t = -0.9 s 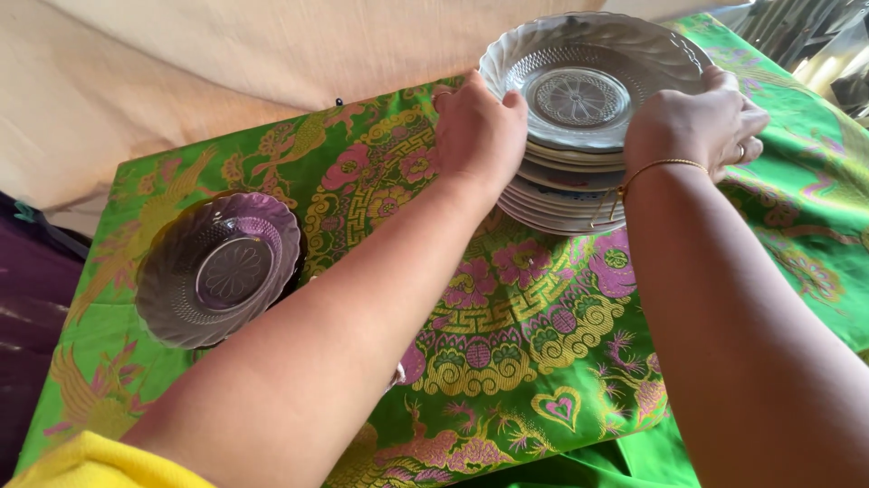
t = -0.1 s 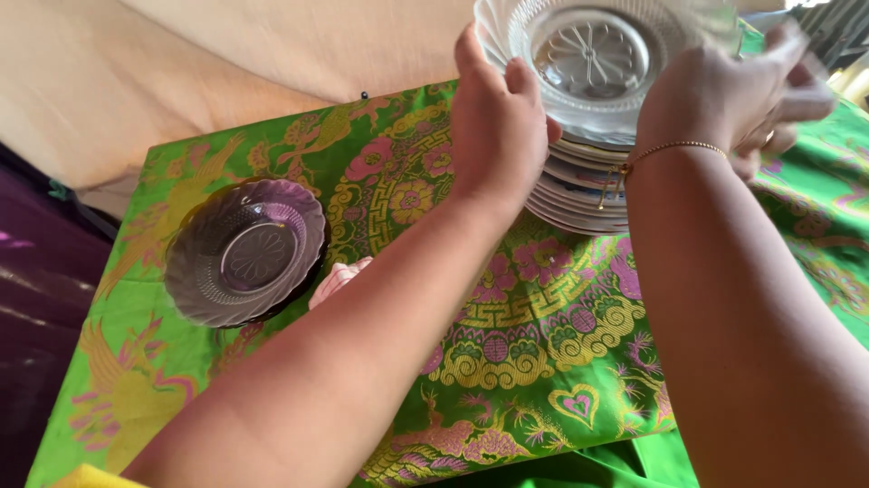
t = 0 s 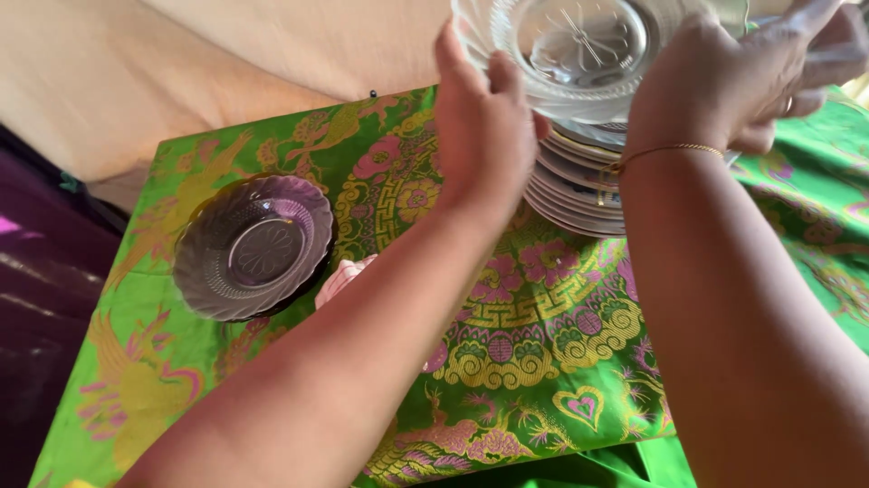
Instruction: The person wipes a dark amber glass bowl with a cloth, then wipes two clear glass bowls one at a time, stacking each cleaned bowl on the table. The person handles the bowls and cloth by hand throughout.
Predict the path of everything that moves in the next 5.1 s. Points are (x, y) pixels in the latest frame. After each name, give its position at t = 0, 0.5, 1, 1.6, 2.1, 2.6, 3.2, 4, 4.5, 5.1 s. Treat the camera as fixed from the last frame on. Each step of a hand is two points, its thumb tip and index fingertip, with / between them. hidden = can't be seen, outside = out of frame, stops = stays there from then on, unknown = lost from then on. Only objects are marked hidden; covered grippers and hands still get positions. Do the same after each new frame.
clear glass bowl: (587, 38) (403, 153) (417, 257) (454, 259) (444, 287) (415, 297) (416, 319) (409, 317) (423, 331) (394, 306)
red and white checked cloth: (345, 279) (345, 279) (345, 279) (361, 342) (275, 339) (387, 277) (376, 282) (395, 245) (365, 250) (336, 240)
left hand: (503, 55)/(470, 11) (325, 216)/(283, 166) (323, 307)/(301, 271) (387, 368)/(347, 307) (296, 360)/(237, 312) (428, 331)/(409, 262) (384, 302)/(367, 234) (411, 256)/(391, 215) (398, 254)/(379, 212) (354, 236)/(328, 207)
right hand: (716, 45)/outside (491, 175)/(524, 120) (472, 290)/(498, 208) (509, 289)/(525, 226) (493, 314)/(507, 249) (451, 312)/(449, 254) (459, 306)/(446, 271) (473, 283)/(442, 234) (482, 290)/(437, 251) (457, 347)/(425, 249)

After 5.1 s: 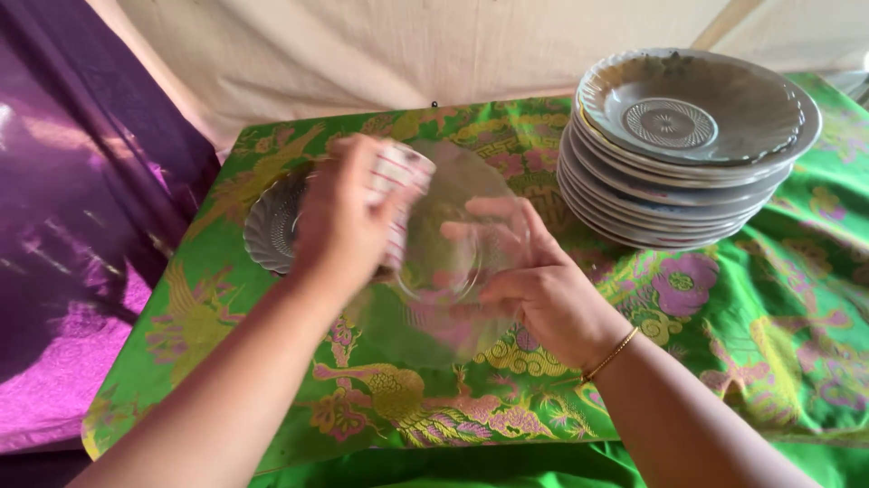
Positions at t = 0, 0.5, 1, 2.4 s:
clear glass bowl: (437, 255) (441, 288) (440, 269) (448, 277)
red and white checked cloth: (394, 190) (428, 209) (443, 191) (504, 208)
left hand: (408, 193)/(391, 161) (432, 211)/(424, 179) (430, 195)/(428, 176) (492, 201)/(508, 177)
right hand: (490, 297)/(470, 207) (505, 288)/(455, 218) (502, 280)/(461, 203) (512, 287)/(470, 217)

